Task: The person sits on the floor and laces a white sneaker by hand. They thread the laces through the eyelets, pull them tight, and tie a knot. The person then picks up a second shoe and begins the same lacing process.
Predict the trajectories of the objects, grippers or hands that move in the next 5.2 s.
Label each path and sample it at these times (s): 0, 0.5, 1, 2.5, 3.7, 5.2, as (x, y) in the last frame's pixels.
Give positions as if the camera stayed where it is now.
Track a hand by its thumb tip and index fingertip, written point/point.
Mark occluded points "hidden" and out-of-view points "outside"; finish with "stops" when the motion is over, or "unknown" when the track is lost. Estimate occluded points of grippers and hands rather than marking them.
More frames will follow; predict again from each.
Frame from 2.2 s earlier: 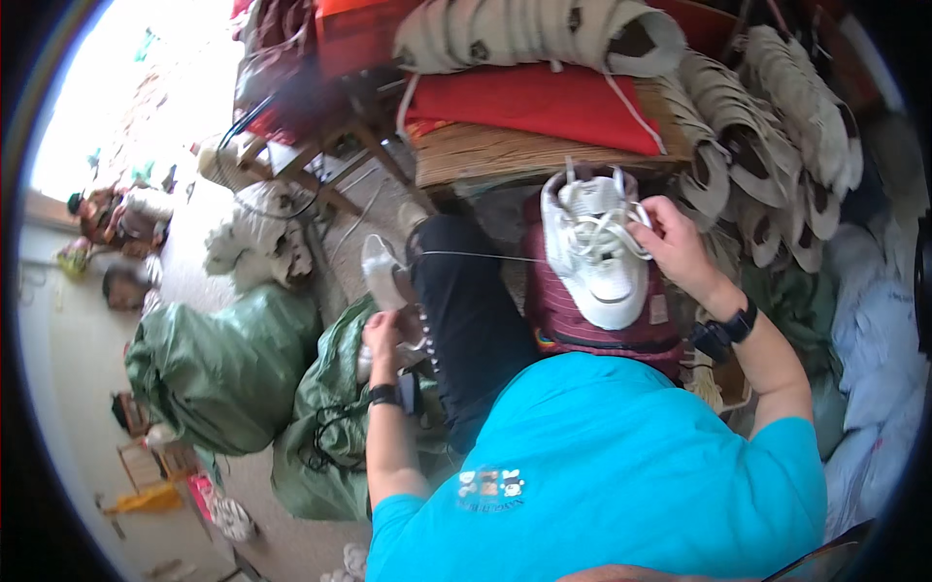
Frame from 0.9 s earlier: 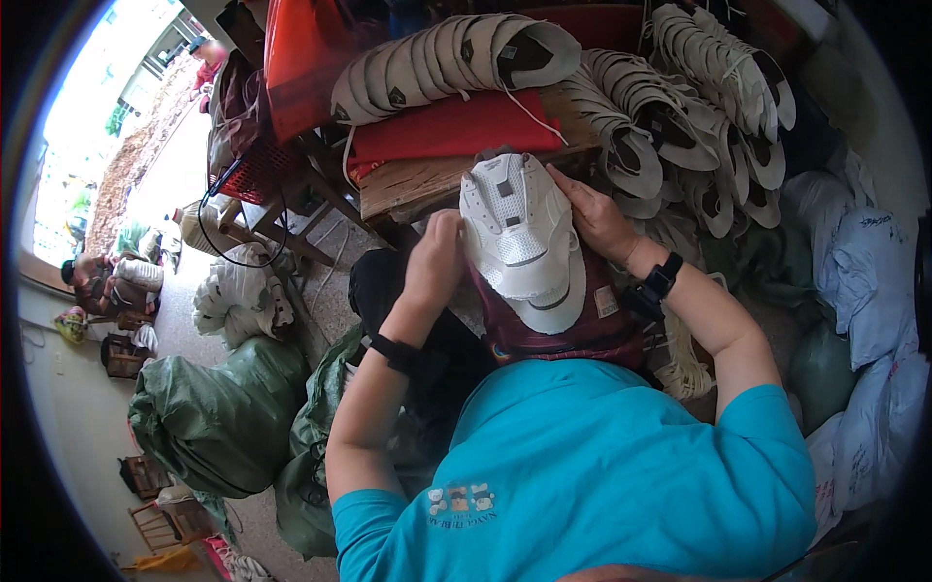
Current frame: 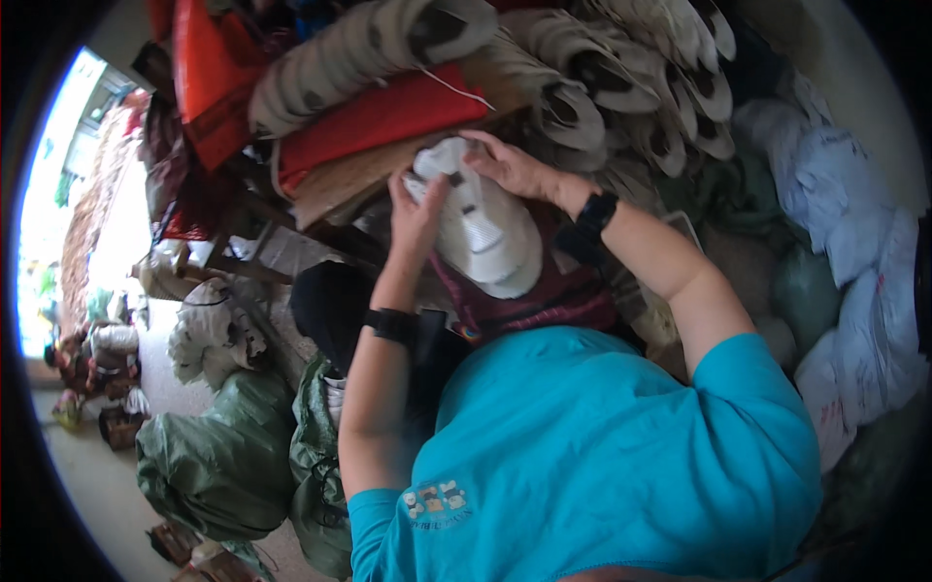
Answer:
white sneaker upper: (476, 215) (471, 214) (463, 187) (465, 206) stops
white shoelace: hidden (633, 266) (586, 205) (480, 210) (482, 209) (468, 231)
left hand: (440, 176)/(411, 163) (430, 181)/(407, 169) (515, 226)/(485, 166) (467, 230)/(462, 213) (475, 233)/(464, 216) (246, 399)/(246, 392)
right hand: (464, 158)/(462, 137) (644, 245)/(648, 253) (590, 205)/(583, 208) (494, 202)/(495, 196) (481, 215)/(478, 210) (589, 221)/(594, 218)

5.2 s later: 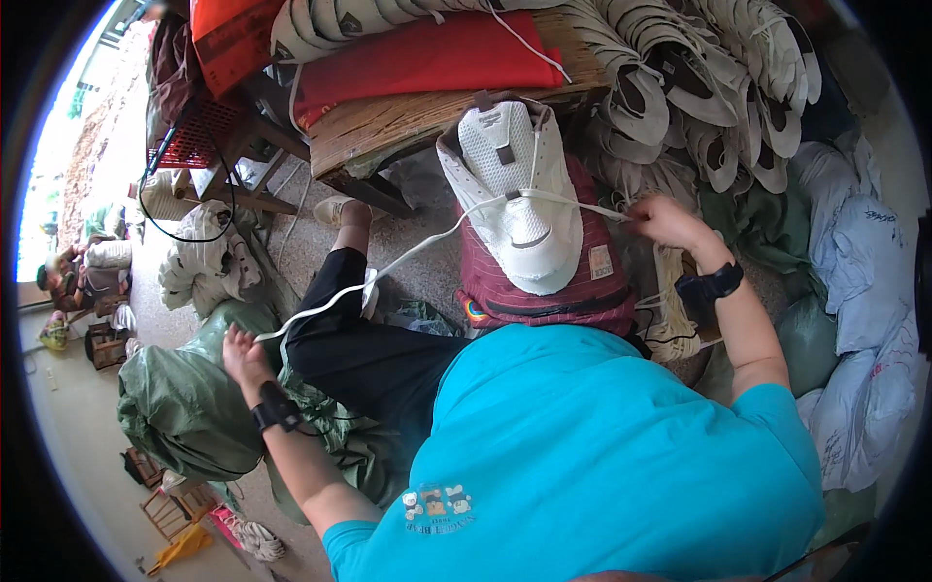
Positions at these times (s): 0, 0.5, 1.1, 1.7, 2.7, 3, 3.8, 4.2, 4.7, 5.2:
white shoelace: (502, 199) (537, 192) (528, 191) (521, 193) (510, 191) (526, 189) (537, 189) (537, 188) (522, 181) (509, 176)
left hand: (231, 333)/(232, 325) (460, 201)/(483, 204) (491, 204)/(499, 235) (475, 217)/(480, 186) (491, 147)/(489, 156) (493, 152)/(495, 155) (500, 150)/(499, 145) (500, 152)/(496, 145) (499, 149)/(487, 129) (514, 211)/(542, 194)
right hand: (632, 221)/(638, 219) (714, 224)/(711, 213) (664, 170)/(654, 160) (567, 176)/(557, 191) (538, 195)/(552, 191) (546, 194)/(534, 157) (540, 180)/(550, 168) (539, 121)/(537, 134) (516, 152)/(509, 142) unknown

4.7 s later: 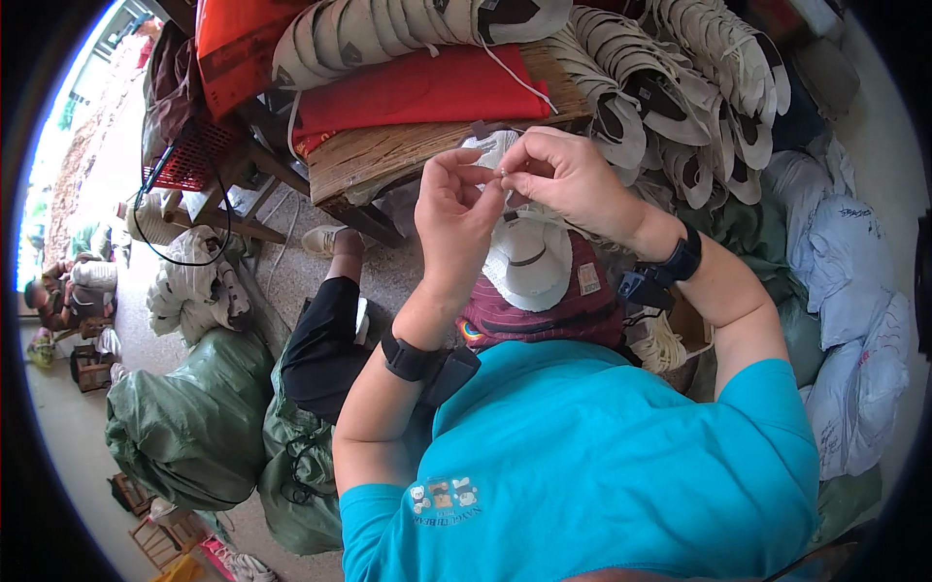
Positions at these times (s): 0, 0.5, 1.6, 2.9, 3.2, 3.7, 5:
white shoelace: (515, 207) (515, 200) (465, 194) (393, 136) (512, 204) (509, 208) (504, 213)
left hand: (493, 177)/(482, 159) (512, 234)/(535, 218) (299, 124)/(337, 110) (203, 104)/(241, 70) (211, 237)/(217, 227) (227, 275)/(234, 264) (470, 227)/(481, 237)
right hand: (510, 180)/(504, 171) outside (545, 223)/(547, 215) (482, 131)/(463, 151) (661, 107)/(641, 100) (720, 205)/(713, 201) (538, 198)/(530, 184)

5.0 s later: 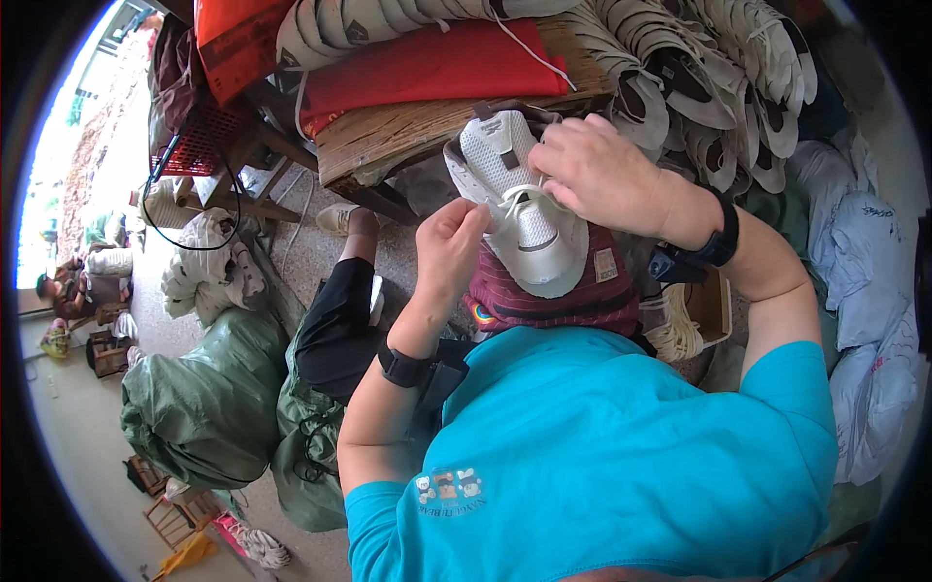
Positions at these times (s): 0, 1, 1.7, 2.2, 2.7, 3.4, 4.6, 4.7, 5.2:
white shoelace: (518, 195) (520, 188) (504, 224) (512, 186) (513, 189) (522, 183) (522, 183) (517, 184) (515, 183)
left hand: (483, 209)/(494, 219) (494, 187)/(484, 186) (486, 123)/(523, 127) (307, 209)/(312, 203) (292, 220)/(301, 214) (483, 212)/(468, 217) (446, 190)/(460, 197) (418, 197)/(433, 175) (381, 209)/(389, 192)
right hand: (554, 180)/(545, 165) (550, 176)/(551, 165) (524, 46)/(486, 68) (575, 75)/(561, 87) (684, 84)/(673, 87) (731, 42)/(719, 41) (778, 31)/(768, 26) (724, 48)/(713, 43) (590, 162)/(585, 156)

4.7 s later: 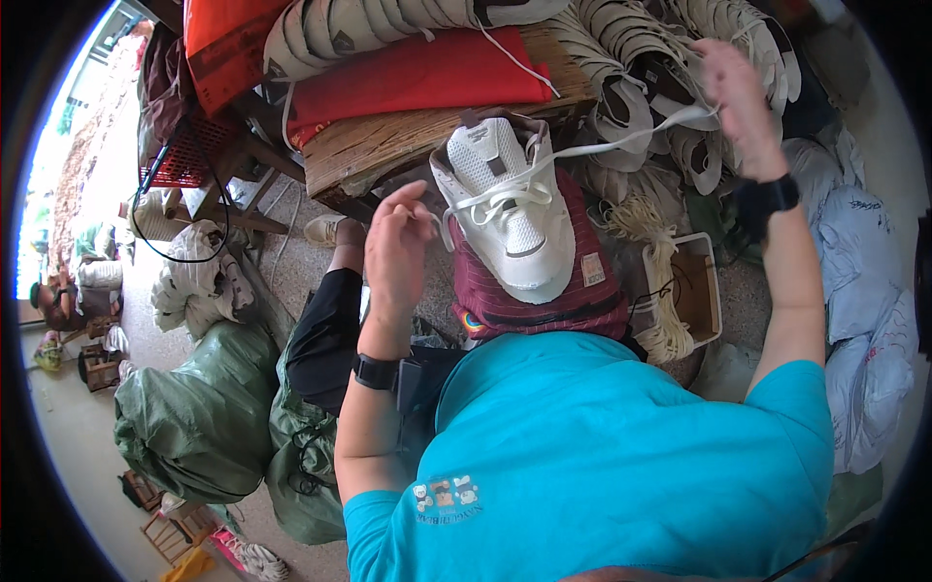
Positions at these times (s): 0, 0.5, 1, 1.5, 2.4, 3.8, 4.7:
left hand: (406, 206)/(420, 183) (369, 218)/(376, 202) (169, 251)/(170, 235) (422, 192)/(431, 191) (461, 196)/(447, 198) (454, 112)/(460, 129) (481, 180)/(473, 170)
right hand: (708, 50)/(697, 46) (575, 167)/(571, 161) (791, 76)/(779, 66) (562, 152)/(552, 165) (546, 172)/(548, 159) (500, 140)/(500, 134) (510, 154)/(507, 140)

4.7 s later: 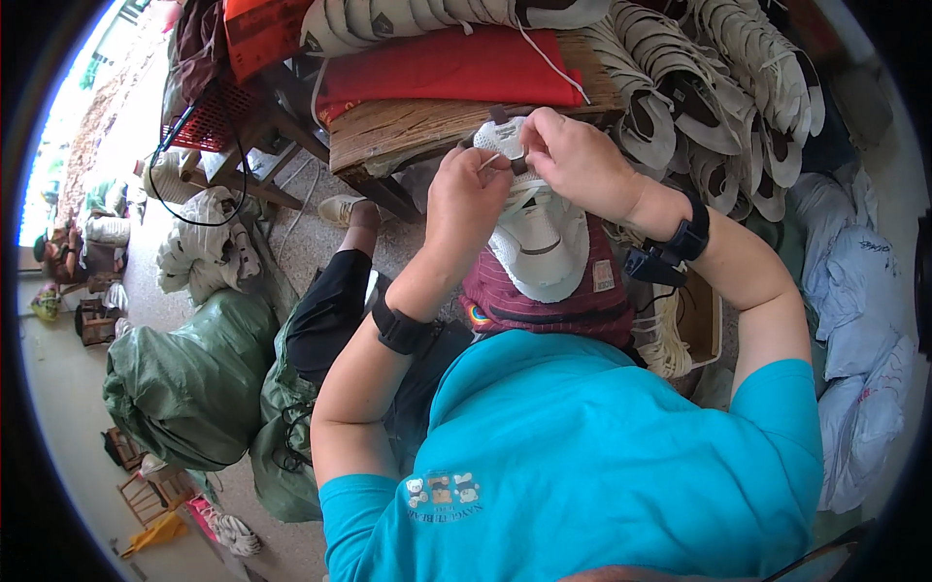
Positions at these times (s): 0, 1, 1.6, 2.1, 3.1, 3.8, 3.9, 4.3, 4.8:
white sneaker upper: (527, 211) (528, 212) (531, 210) (530, 216) (536, 185) (536, 182) (532, 189) (538, 206) (536, 211)
white shoelace: (524, 191) (525, 191) (530, 189) (510, 199) (545, 192) (543, 188) (520, 191) (527, 197) (530, 198)
left hand: (504, 175)/(497, 165) (512, 178)/(508, 166) (510, 180)/(504, 168) (450, 163)/(464, 159) (508, 177)/(502, 168) (505, 179)/(502, 170) (503, 177)/(500, 166) (513, 171)/(512, 153) (508, 177)/(505, 173)
right hand: (536, 153)/(534, 140) (540, 163)/(535, 144) (536, 158)/(535, 149) (478, 141)/(473, 138) (531, 324)/(533, 319) (535, 307)/(530, 301) (539, 239)/(534, 233) (553, 153)/(553, 146) (541, 169)/(545, 159)

